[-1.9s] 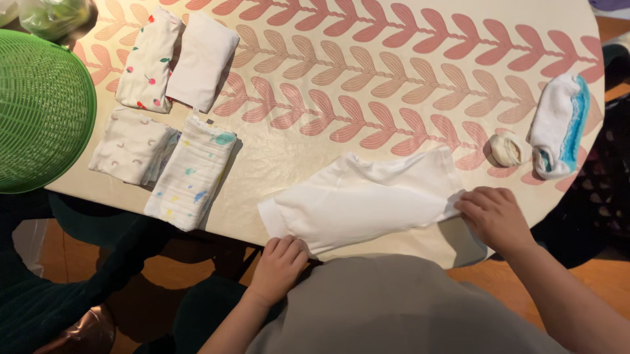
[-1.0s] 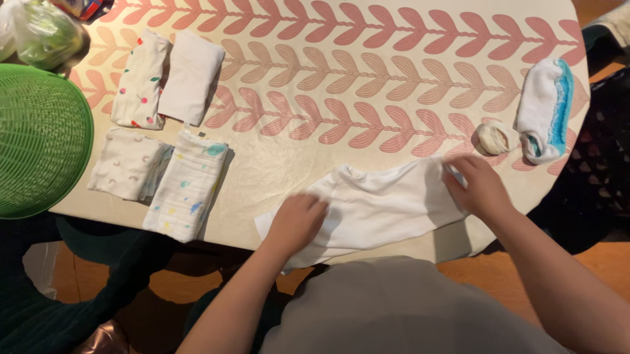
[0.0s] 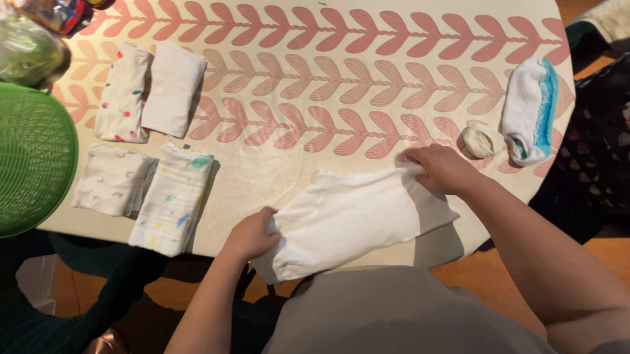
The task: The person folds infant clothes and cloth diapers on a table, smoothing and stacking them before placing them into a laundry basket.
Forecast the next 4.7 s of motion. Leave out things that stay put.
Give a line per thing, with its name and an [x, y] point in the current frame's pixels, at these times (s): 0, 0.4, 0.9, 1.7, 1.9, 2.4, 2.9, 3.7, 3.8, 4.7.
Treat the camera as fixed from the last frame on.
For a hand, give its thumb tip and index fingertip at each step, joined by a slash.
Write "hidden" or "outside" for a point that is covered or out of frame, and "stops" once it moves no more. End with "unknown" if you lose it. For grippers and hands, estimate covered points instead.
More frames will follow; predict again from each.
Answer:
white infant pants: [354, 214] [347, 164] [348, 187] [354, 185] [353, 185] [354, 185] [356, 197] stops
left hand: [280, 235]/[274, 213] [257, 203]/[254, 199] [335, 244]/[322, 231] [340, 238]/[335, 237] [341, 237]/[335, 236] [342, 241]/[339, 238] [301, 189]/[293, 183] [287, 168]/[288, 157] [283, 170]/[284, 163] [280, 174]/[281, 167]
right hand: [418, 179]/[405, 160] [462, 166]/[466, 161] [436, 222]/[439, 210] [439, 212]/[451, 202] [439, 208]/[445, 204] [446, 207]/[454, 201] [451, 185]/[465, 180] [449, 175]/[450, 167] [452, 173]/[455, 167] [447, 170]/[444, 158]

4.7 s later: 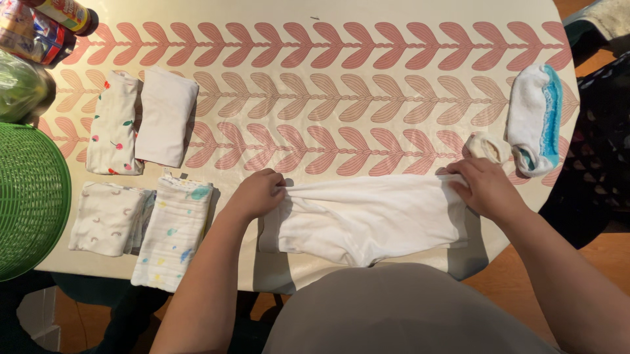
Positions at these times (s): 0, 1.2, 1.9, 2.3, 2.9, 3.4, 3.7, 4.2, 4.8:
white infant pants: [362, 216] [360, 194] [359, 204] [348, 210] [345, 202] [344, 205] [342, 208] [341, 192] [355, 199]
left hand: [282, 192]/[282, 185] [284, 238]/[283, 229] [280, 259]/[285, 248] [285, 234]/[280, 221] [301, 228]/[283, 201] [275, 212]/[256, 191] [265, 208]/[259, 199] [288, 252]/[284, 238] [280, 255]/[280, 241]
right hand: [454, 184]/[450, 173] [454, 227]/[453, 217] [463, 230]/[460, 223] [386, 186]/[392, 180] [346, 136]/[355, 141] [357, 137]/[360, 139] [336, 160]/[336, 155] [342, 213]/[335, 190] [419, 234]/[414, 210]

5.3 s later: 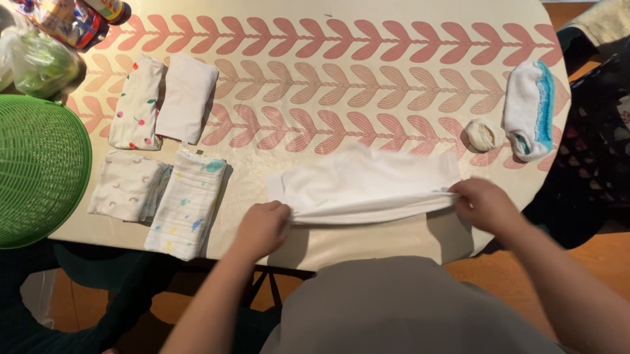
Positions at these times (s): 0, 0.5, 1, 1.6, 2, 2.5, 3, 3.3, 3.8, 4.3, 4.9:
white infant pants: [366, 185] [365, 204] [370, 209] [376, 211] [372, 210] [373, 212] [375, 194] [401, 155] [388, 176] [367, 177] [368, 178]
left hand: [288, 221]/[287, 216] [278, 176]/[281, 164] [324, 183]/[325, 173] [333, 179]/[333, 174] [360, 180]/[356, 171] [364, 185]/[358, 174] [371, 155]/[372, 156] [353, 135]/[357, 124] [334, 112]/[322, 92] [329, 224]/[325, 201] [376, 207]/[375, 178]
right hand: [461, 202]/[452, 190] [459, 151]/[468, 142] [459, 160]/[465, 160] [463, 160]/[471, 154] [458, 217]/[473, 218] [403, 257]/[397, 263] [412, 228]/[408, 212] [472, 172]/[491, 154] [479, 125]/[489, 102] [418, 222]/[420, 208] [432, 221]/[428, 216]

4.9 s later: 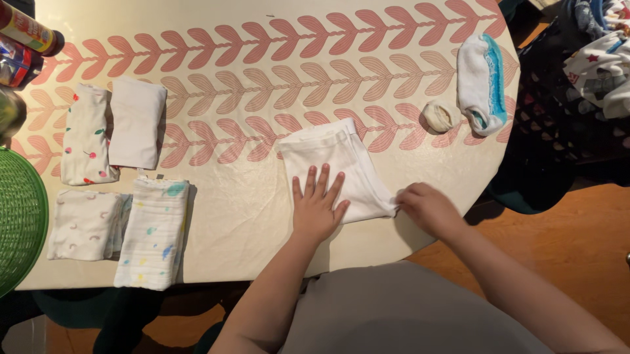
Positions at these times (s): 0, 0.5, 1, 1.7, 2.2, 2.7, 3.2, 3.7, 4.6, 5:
white infant pants: [335, 173] [334, 173] [331, 182] [327, 183] [328, 183] [318, 179] [314, 188] [320, 186] [319, 173] [314, 174]
left hand: [347, 201]/[342, 173] [347, 203]/[342, 174] [307, 180]/[296, 163] [301, 181]/[289, 139] [299, 189]/[280, 167] [296, 225]/[274, 200] [295, 235]/[305, 211] [295, 229]/[296, 213] [310, 193]/[302, 167] [316, 190]/[302, 167]
right hand: [402, 207]/[397, 202] [391, 227]/[394, 214] [356, 176]/[363, 162] [351, 176]/[343, 167] [347, 163]/[351, 138] [317, 235]/[297, 201] [339, 223]/[312, 220] [375, 194]/[362, 187] [334, 149]/[337, 121] [360, 173]/[362, 180]

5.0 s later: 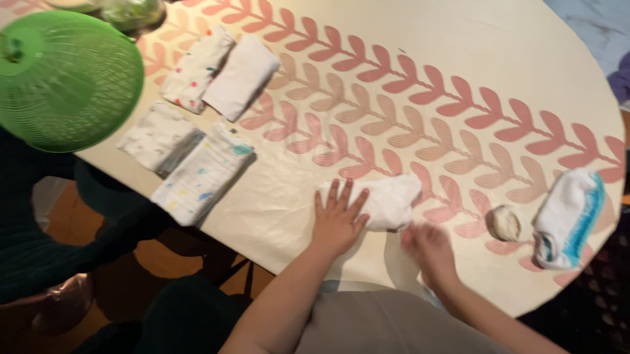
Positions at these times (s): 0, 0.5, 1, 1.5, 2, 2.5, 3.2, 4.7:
white infant pants: [374, 202] [325, 177] [271, 157] [271, 153] [264, 123] [249, 83] [254, 75] hidden
left hand: [368, 217]/[367, 190] [334, 196]/[315, 165] [284, 159]/[296, 149] [278, 149]/[289, 141] [273, 152]/[273, 137] [243, 114]/[239, 97] [272, 133]/[250, 100] outside
right hand: [415, 224]/[413, 231] [350, 186]/[355, 172] [330, 156]/[326, 154] [336, 146]/[327, 144] [310, 120]/[314, 115] [291, 89]/[303, 86] [253, 101]/[260, 76] outside

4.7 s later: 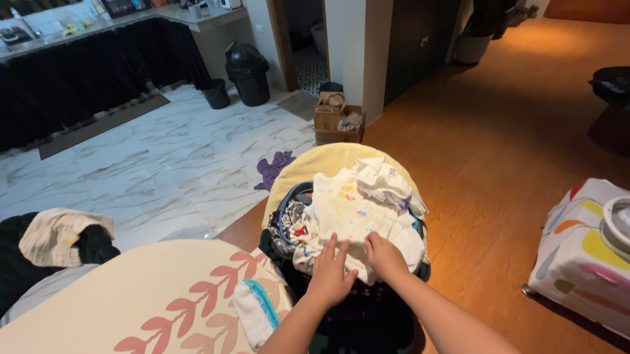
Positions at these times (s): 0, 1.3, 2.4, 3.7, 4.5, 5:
white cloth diaper with colorful animal print: [349, 216] outside outside outside outside outside
left hand: [355, 273]/[345, 239] outside outside outside outside outside
right hand: [364, 244]/[368, 243] outside outside outside/[217, 340] outside outside

